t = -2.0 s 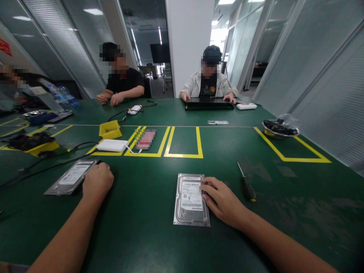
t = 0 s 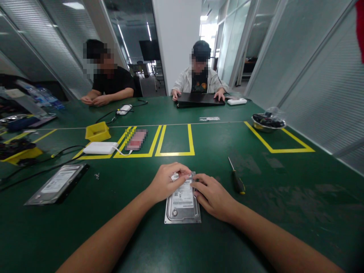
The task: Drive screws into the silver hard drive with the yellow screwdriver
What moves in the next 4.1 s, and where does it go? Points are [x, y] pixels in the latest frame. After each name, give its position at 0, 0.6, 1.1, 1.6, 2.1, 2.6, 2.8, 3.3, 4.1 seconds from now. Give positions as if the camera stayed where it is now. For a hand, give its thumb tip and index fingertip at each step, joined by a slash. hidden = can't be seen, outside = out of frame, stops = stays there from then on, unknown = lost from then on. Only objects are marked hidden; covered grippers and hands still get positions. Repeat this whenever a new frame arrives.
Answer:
yellow and black screwdriver: [236, 180] [236, 180] [236, 180] [236, 180] [236, 180] [236, 180] [236, 180] [236, 180] [231, 166]
left hand: [188, 176]/[191, 176] [190, 172]/[193, 174] [193, 170]/[196, 171] [195, 171]/[197, 171] [196, 173]/[197, 173] [195, 175]/[197, 172] [194, 174]/[196, 171] [189, 182]/[190, 178] [187, 180]/[188, 179]

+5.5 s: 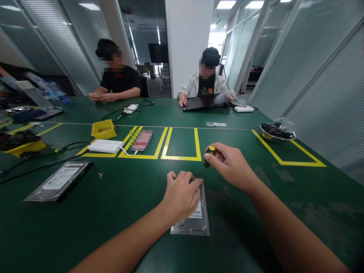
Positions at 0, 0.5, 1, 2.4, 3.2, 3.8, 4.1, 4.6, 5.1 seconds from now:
left hand: [197, 189]/[203, 182] [196, 189]/[203, 182] [195, 190]/[203, 182] [192, 191]/[200, 184] [192, 192]/[201, 184] stops
right hand: [206, 155]/[208, 157] [206, 155]/[208, 157] [206, 162]/[204, 157] [209, 157]/[205, 153] [209, 153]/[206, 151] [217, 156]/[205, 154] [215, 157]/[205, 153] stops

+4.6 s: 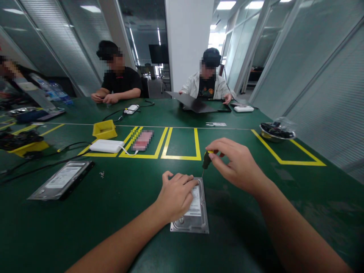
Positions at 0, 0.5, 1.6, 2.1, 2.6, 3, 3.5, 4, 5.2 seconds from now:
right hand: [212, 155]/[208, 153] [211, 154]/[209, 152] [204, 156]/[213, 156] [208, 155]/[205, 153] [209, 155]/[205, 153] [213, 154]/[206, 151] [212, 156]/[206, 153] stops

